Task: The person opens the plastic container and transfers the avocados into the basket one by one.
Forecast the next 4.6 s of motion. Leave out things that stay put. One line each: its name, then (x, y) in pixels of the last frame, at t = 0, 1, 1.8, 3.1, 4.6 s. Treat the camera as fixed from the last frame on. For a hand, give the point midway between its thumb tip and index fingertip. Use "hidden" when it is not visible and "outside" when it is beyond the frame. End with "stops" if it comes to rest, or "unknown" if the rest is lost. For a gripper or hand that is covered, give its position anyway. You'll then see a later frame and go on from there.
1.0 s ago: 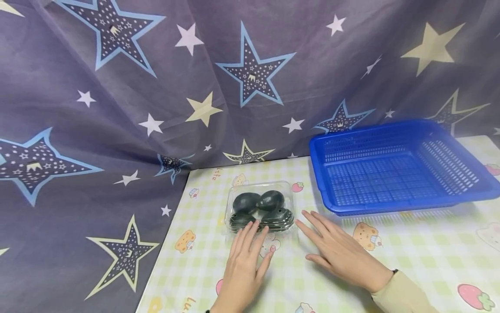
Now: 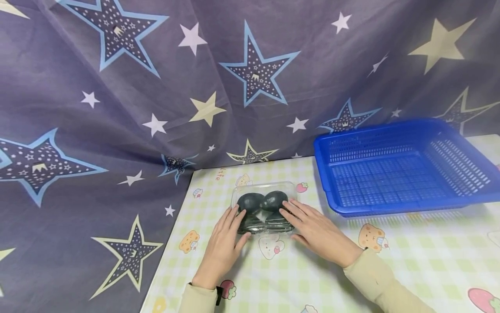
left hand: (242, 221) (242, 223) (238, 222) (230, 224) (224, 194)
right hand: (279, 222) (278, 217) (273, 218) (277, 220) (286, 186)

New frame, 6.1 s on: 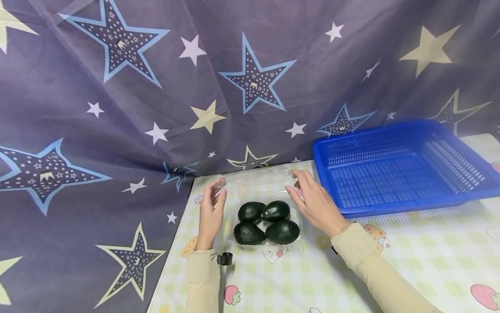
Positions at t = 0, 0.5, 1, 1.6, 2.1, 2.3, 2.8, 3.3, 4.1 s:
left hand: (218, 185) (222, 185) (224, 188) (226, 191) (227, 201) (226, 205) (227, 210) stops
right hand: (282, 180) (285, 176) (283, 178) (280, 184) (271, 198) (268, 203) (263, 209) (259, 212) (257, 211)

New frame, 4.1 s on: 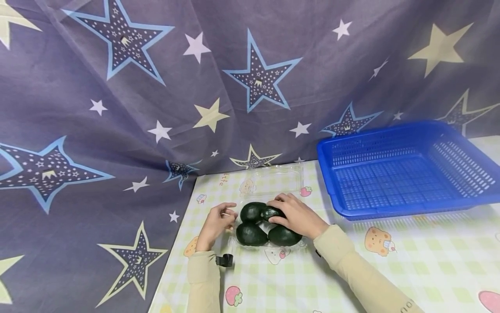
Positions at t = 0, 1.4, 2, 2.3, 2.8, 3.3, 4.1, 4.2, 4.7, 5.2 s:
dark green avocado: (275, 212) (294, 196) (314, 190) (325, 189) (342, 184) (352, 187) (357, 192) (357, 193) (358, 199) (359, 200)
right hand: (261, 211) (279, 195) (300, 189) (310, 188) (327, 184) (338, 185) (340, 189) (340, 190) (343, 192) (340, 185)

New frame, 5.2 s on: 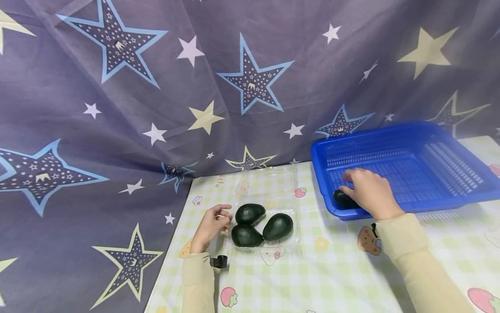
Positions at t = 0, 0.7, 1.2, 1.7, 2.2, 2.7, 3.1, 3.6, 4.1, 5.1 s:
dark green avocado: (278, 227) (278, 227) (278, 227) (278, 227) (278, 227) (278, 227) (278, 227) (278, 228) (276, 225) (286, 212)
right hand: (333, 185) (308, 181) (288, 189) (276, 204) (271, 210) (267, 219) (268, 227) (268, 229) (267, 225) (276, 211)

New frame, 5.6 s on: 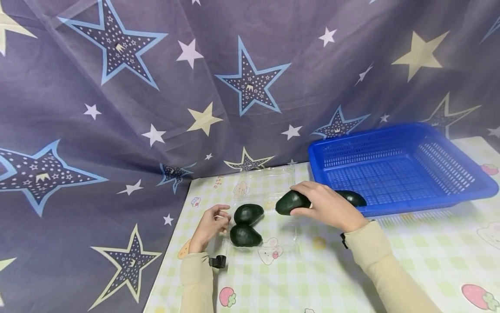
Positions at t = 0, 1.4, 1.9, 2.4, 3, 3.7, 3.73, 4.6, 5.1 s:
dark green avocado: (293, 203) (327, 179) (338, 175) (343, 179) stops
right hand: (283, 201) (317, 178) (329, 174) (334, 175) (336, 179) (325, 170) (323, 170) (282, 178) (266, 190)

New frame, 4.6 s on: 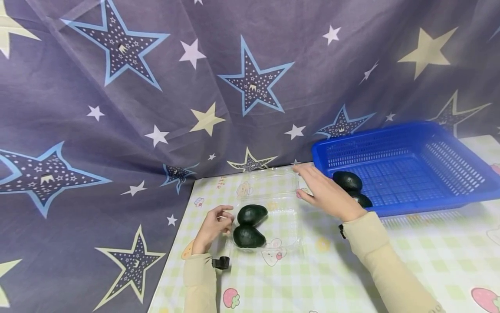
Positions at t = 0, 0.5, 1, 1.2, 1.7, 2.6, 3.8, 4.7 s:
dark green avocado: (249, 237) (249, 237) (249, 237) (249, 237) (249, 237) (249, 237) (249, 236) (259, 223)
right hand: (286, 179) (269, 191) (256, 201) (253, 205) (250, 209) (247, 222) (238, 235) (247, 221)

